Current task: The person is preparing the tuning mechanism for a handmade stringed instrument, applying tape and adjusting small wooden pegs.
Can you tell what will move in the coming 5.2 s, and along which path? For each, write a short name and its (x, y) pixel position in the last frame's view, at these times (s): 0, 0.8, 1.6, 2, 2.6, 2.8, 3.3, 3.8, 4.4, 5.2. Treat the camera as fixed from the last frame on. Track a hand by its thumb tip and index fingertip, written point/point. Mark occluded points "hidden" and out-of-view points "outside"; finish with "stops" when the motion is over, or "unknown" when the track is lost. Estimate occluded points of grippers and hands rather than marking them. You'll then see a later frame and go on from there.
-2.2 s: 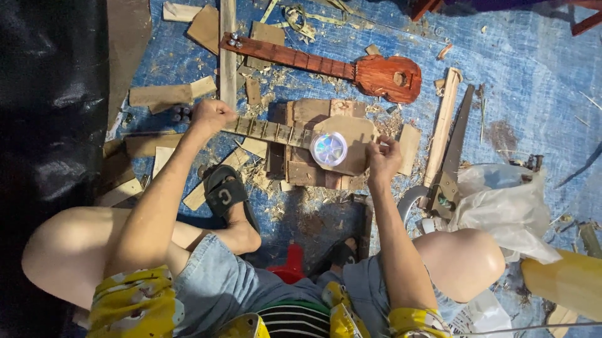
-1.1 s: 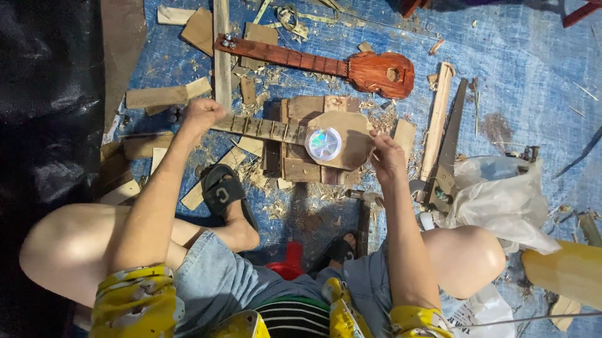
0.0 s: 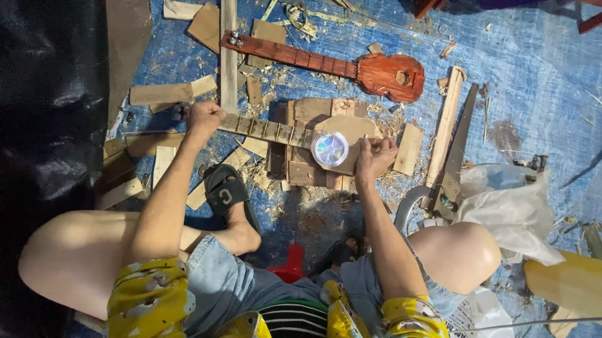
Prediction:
unfinished wooden ukulele with cardboard body: (302, 137) (304, 138) (306, 136) (306, 135) (308, 140) (309, 142) (311, 139) (310, 136) (311, 135) (337, 141)
left hand: (222, 113)/(224, 113) (277, 114)/(275, 114) (326, 144)/(324, 144) (296, 130)/(295, 129) (210, 126)/(213, 127) (201, 131)/(202, 140) (182, 120)/(187, 123) (185, 127)/(186, 129) (189, 128)/(186, 127) (201, 113)/(200, 113)
right hand: (365, 138)/(370, 142) (366, 133)/(385, 132) (367, 131)/(387, 131) (367, 132)/(388, 133) (373, 131)/(399, 128) (374, 131)/(400, 128) (375, 127)/(399, 125) (375, 127)/(398, 123) (372, 128)/(397, 124) (405, 139)/(421, 138)

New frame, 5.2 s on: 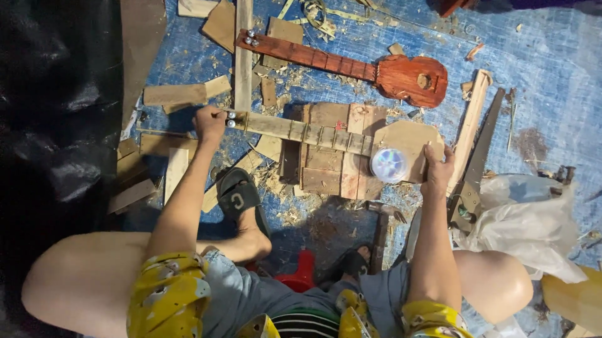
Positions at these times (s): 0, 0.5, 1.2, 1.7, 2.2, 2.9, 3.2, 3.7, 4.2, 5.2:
left hand: (223, 111)/(221, 110) (219, 109)/(218, 109) (213, 114)/(215, 116) (213, 114)/(213, 114) (213, 113)/(213, 114) (217, 120)/(218, 121) (225, 126)/(224, 127) (244, 144)/(246, 144) (267, 144)/(265, 147) (298, 154)/(297, 156)
right hand: (430, 144)/(446, 144) (429, 149)/(444, 149) (429, 148)/(443, 149) (430, 149)/(445, 150) (430, 150)/(445, 152) (433, 147)/(449, 151) (432, 147)/(450, 150) (430, 144)/(445, 147) (427, 142)/(443, 145) (417, 138)/(439, 144)

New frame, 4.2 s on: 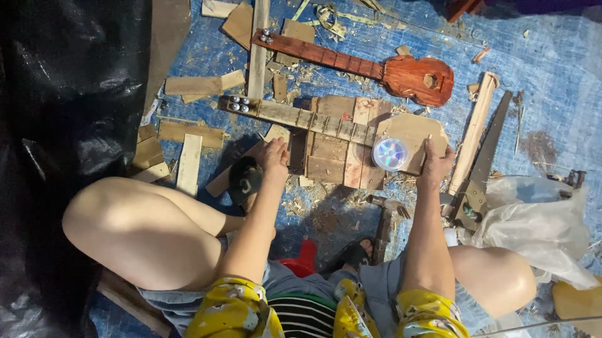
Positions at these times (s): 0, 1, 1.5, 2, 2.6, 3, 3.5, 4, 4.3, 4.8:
left hand: (274, 137)/(273, 140) (304, 146)/(303, 148) (305, 147)/(303, 149) (283, 144)/(283, 146) (284, 167)/(286, 168) (291, 170)/(292, 171) (294, 170)/(294, 172) (296, 172)/(298, 174) stops
right hand: (431, 137)/(447, 141) (420, 132)/(443, 139) (411, 135)/(439, 131) (429, 140)/(434, 145) (439, 135)/(456, 143) (438, 136)/(450, 143) (435, 137)/(445, 145) stops

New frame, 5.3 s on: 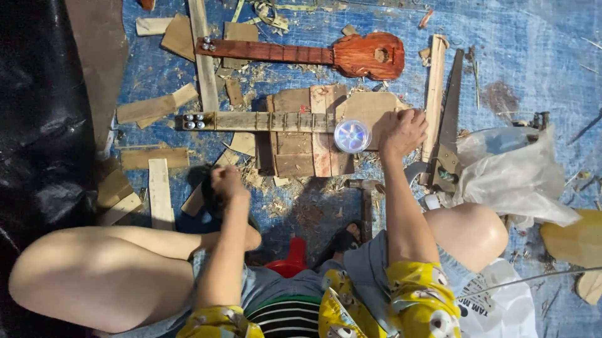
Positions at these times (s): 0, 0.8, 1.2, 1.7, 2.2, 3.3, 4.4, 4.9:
small white glue bottle: (432, 201) (432, 201) (432, 201) (432, 201) (432, 201) (432, 201) (424, 190) (485, 122)
left hand: (230, 162)/(231, 164) (82, 91)/(79, 85) (248, 148)/(245, 152) (319, 184)/(320, 185) (313, 178)/(316, 180) (256, 129)/(262, 125) (241, 114)/(245, 114) (253, 117)/(257, 127)
right hand: (391, 113)/(400, 117) (421, 79)/(421, 80) (420, 87)/(434, 69) (327, 179)/(320, 177) (324, 173)/(325, 174) (416, 248)/(414, 250) (422, 193)/(440, 187) (488, 127)/(502, 114)

